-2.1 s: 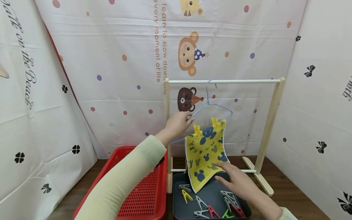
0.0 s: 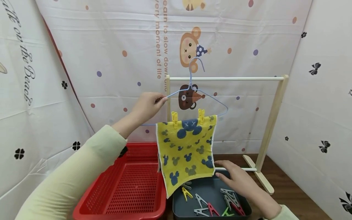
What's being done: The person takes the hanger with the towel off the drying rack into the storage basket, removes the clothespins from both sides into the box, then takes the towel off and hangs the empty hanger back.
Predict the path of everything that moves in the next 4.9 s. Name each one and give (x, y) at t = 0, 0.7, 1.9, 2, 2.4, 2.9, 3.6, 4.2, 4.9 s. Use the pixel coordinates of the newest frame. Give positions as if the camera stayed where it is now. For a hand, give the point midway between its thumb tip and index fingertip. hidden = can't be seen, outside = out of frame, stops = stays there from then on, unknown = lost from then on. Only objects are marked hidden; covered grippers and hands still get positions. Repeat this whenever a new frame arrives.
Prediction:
light blue wire hanger: (190, 89) (167, 87) (120, 84) (119, 85) (118, 97) (114, 103) (115, 104) (116, 104) (118, 106)
yellow towel with blue mouse print: (186, 150) (164, 152) (127, 151) (126, 152) (123, 162) (120, 167) (119, 168) (119, 171) (119, 172)
yellow clothespin: (175, 118) (150, 117) (108, 119) (107, 120) (105, 130) (101, 137) stops
yellow clothespin: (201, 115) (180, 115) (142, 112) (141, 113) (140, 123) (136, 128) (137, 130) (137, 128) (139, 130)
left hand: (168, 101) (140, 98) (86, 100) (85, 101) (84, 112) (80, 120) stops
right hand: (217, 172) (216, 172) (213, 174) (212, 173) (213, 174) (211, 173) (178, 154) (130, 138) (94, 135)

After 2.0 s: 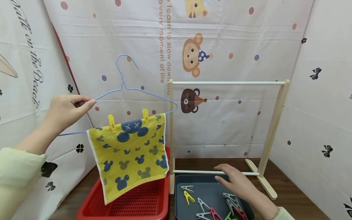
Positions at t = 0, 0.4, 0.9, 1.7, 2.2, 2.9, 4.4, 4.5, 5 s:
light blue wire hanger: (124, 89) (123, 100) (119, 106) (120, 107) (121, 107) (123, 108) (122, 111) stops
yellow towel with blue mouse print: (129, 154) (127, 164) (123, 169) (123, 170) (123, 172) (123, 174) (122, 174) stops
yellow clothespin: (112, 122) (110, 132) (106, 139) (106, 140) (106, 140) (108, 140) (108, 143) (107, 143) (104, 137)
yellow clothespin: (145, 116) (144, 125) (140, 131) (141, 132) (141, 130) (143, 132) (143, 135) stops
left hand: (91, 104) (90, 115) (86, 122) (86, 123) (86, 123) (88, 123) (88, 126) stops
right hand: (215, 176) (216, 177) (214, 176) (180, 157) (134, 140) (99, 137) (98, 143) (97, 142) (97, 138)

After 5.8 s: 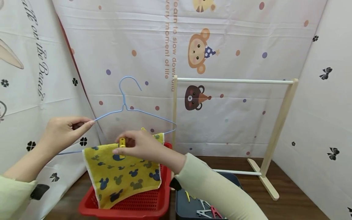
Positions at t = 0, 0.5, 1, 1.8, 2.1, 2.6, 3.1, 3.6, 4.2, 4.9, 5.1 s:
yellow clothespin: (122, 147) (154, 154) (172, 157) (200, 173) (207, 179) (219, 189) (219, 194) stops
yellow clothespin: (143, 130) (143, 135) (143, 134) (143, 134) (143, 135) stops
right hand: (114, 150) (147, 156) (167, 158) (195, 174) (203, 181) (215, 194) (215, 198) (219, 198) (216, 201) stops

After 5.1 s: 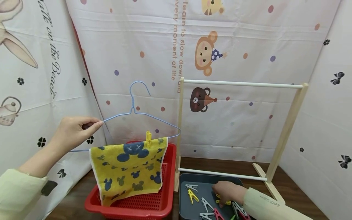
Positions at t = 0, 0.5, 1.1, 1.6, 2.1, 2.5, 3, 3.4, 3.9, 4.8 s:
light blue wire hanger: (133, 112) (133, 112) (137, 115) (137, 114) (140, 113) (140, 111) (140, 109) (139, 113) (141, 112) (143, 113)
yellow towel with blue mouse print: (129, 170) (129, 170) (131, 170) (132, 171) (135, 170) (135, 169) (135, 167) (135, 176) (138, 172) (140, 173)
yellow clothespin: (149, 137) (149, 137) (151, 140) (152, 139) (155, 138) (155, 137) (155, 134) (155, 139) (157, 137) (159, 136)
left hand: (99, 126) (99, 126) (106, 128) (105, 127) (108, 126) (108, 125) (107, 122) (105, 128) (108, 127) (110, 128)
right hand: (220, 204) (219, 204) (212, 179) (201, 160) (179, 143) (166, 137) (152, 130) (152, 136) (154, 137) (156, 136)

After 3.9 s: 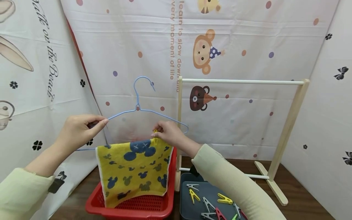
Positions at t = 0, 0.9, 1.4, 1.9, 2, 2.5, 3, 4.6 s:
yellow clothespin: (156, 134) (159, 132) (158, 128) (160, 129) (160, 130) (174, 136) (190, 150) (220, 195)
right hand: (152, 135) (154, 133) (152, 132) (153, 132) (154, 133) (170, 140) (186, 155) (212, 195)

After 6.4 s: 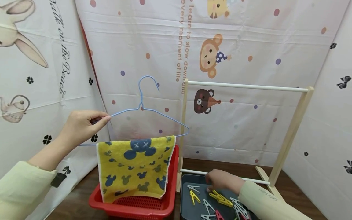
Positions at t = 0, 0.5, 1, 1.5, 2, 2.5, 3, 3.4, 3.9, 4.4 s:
light blue wire hanger: (141, 108) (142, 108) (142, 108) (144, 110) (145, 110) (145, 109) (145, 108) (139, 109) (145, 108) (156, 116)
yellow towel with blue mouse print: (135, 169) (136, 169) (136, 169) (137, 171) (138, 173) (138, 171) (143, 170) (137, 171) (148, 167) (154, 171)
left hand: (108, 119) (109, 120) (109, 120) (111, 122) (111, 123) (112, 121) (115, 130) (100, 127) (102, 136) (120, 141)
right hand: (209, 189) (206, 180) (195, 160) (169, 139) (144, 125) (135, 110) (133, 111) (126, 113) (136, 114) (151, 123)

